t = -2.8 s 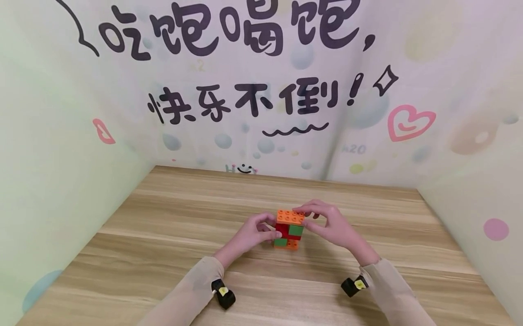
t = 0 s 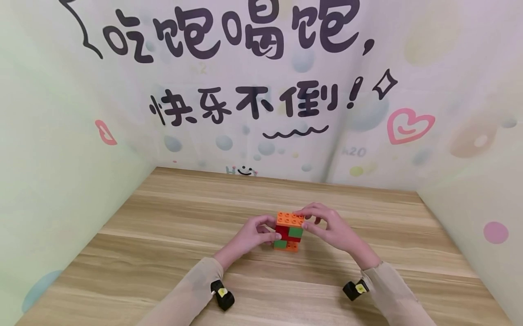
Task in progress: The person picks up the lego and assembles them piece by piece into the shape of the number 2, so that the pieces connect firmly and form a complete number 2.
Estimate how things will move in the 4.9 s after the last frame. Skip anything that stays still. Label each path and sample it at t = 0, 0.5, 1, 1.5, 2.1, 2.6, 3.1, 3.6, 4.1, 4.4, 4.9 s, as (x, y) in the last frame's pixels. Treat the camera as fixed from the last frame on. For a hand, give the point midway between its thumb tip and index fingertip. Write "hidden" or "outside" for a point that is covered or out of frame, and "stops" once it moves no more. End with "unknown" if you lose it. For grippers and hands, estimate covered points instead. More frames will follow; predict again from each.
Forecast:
left hand: (281, 231) (281, 231) (281, 231) (280, 231) (280, 231) (281, 226) (282, 222) (282, 220) (281, 220) (281, 220) (277, 224)

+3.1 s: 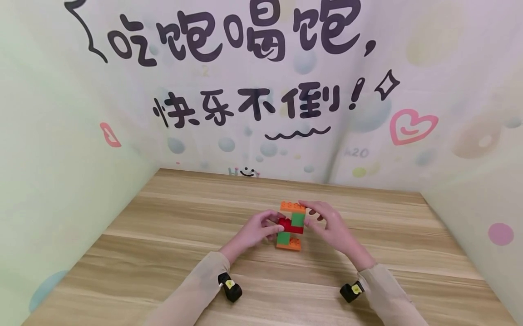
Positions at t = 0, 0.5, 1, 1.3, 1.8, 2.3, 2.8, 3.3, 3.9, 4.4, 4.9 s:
left hand: (284, 223) (284, 221) (283, 221) (283, 221) (280, 224) (279, 228) (280, 228) stops

